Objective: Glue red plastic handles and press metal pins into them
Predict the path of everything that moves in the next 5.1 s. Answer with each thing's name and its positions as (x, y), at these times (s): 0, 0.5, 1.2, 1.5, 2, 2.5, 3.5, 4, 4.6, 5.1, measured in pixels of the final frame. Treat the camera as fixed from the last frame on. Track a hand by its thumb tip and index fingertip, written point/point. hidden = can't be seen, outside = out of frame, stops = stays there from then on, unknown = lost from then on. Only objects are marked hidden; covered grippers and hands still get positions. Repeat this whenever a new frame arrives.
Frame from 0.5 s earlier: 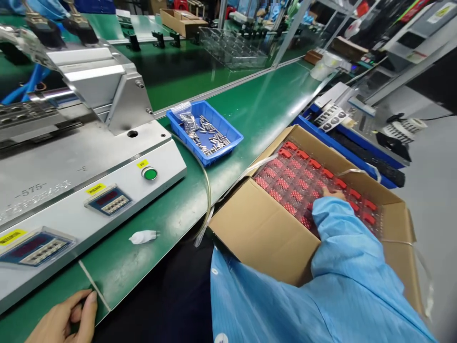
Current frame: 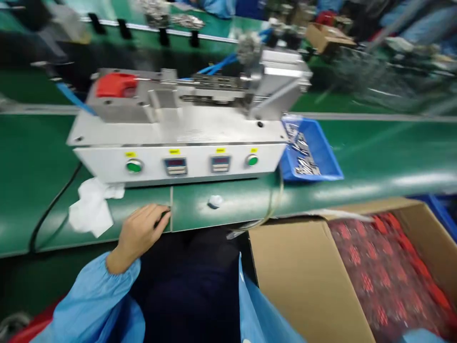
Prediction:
small white glue bottle: (215, 201) (215, 201) (212, 194) (209, 194) (219, 190) (220, 194) (219, 193) (219, 193) (220, 190) (217, 192)
left hand: (166, 212)/(167, 214) (191, 239)/(196, 222) (173, 203)/(176, 200) stops

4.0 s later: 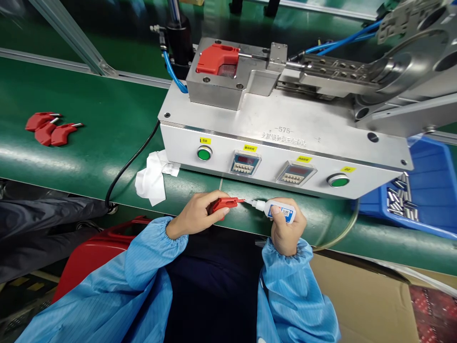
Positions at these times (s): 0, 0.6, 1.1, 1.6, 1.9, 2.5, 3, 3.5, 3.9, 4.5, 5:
small white glue bottle: (278, 211) (283, 209) (277, 210) (275, 210) (274, 210) (276, 211) (277, 209) (274, 204) stops
right hand: (271, 202)/(268, 204) (281, 202)/(274, 202) (272, 204)/(267, 203) (269, 204)/(265, 203) (267, 204)/(265, 203) (269, 204)/(266, 204) (273, 205)/(267, 201) (273, 205)/(268, 199) (273, 205)/(268, 199) (271, 203)/(266, 199) (270, 202)/(266, 199)

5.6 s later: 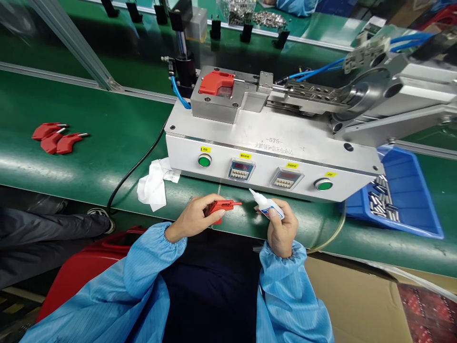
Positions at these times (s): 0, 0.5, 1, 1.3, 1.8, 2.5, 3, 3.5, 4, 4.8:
red plastic handle: (221, 207) (218, 204) (218, 205) (213, 199) (211, 196) (211, 200) (210, 205) (212, 204) (217, 202) (219, 198)
small white glue bottle: (268, 206) (270, 216) (269, 216) (267, 207) (260, 209) (255, 209) (259, 212) stops
left hand: (224, 210)/(227, 205) (223, 206)/(225, 203) (223, 206)/(224, 202) (217, 196)/(219, 195) (212, 194)/(217, 192) (214, 200)/(214, 193) (213, 202)/(211, 193) (214, 202)/(215, 193) (223, 201)/(223, 192) (224, 202)/(226, 191)
right hand: (269, 206)/(263, 202) (267, 212)/(261, 209) (265, 209)/(260, 208) (267, 209)/(265, 201) (255, 209)/(260, 202) (250, 211)/(250, 203) (365, 209)/(356, 200) (385, 178)/(404, 192) outside/(414, 177) (260, 77)/(249, 84)

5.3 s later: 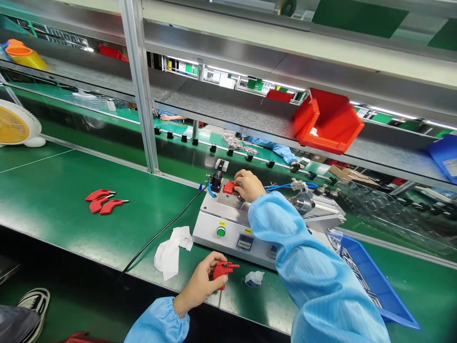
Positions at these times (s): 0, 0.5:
red plastic handle: (229, 188) (261, 221)
red plastic handle: (221, 272) (230, 252)
left hand: (227, 277)/(225, 263) (231, 252)/(233, 242)
right hand: (235, 182)/(234, 184) (267, 220)/(264, 219)

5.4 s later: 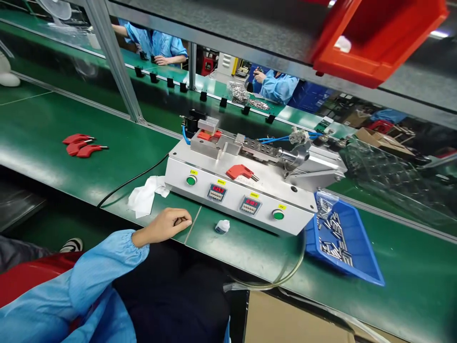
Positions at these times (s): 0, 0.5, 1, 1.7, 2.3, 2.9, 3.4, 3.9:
small white glue bottle: (222, 226) (222, 226) (222, 226) (227, 229) (229, 239) (230, 240) (230, 239) (230, 232)
left hand: (190, 220)/(186, 227) (189, 219)/(186, 225) (232, 278)/(244, 251) (194, 228)/(187, 232) (192, 227)/(184, 232) stops

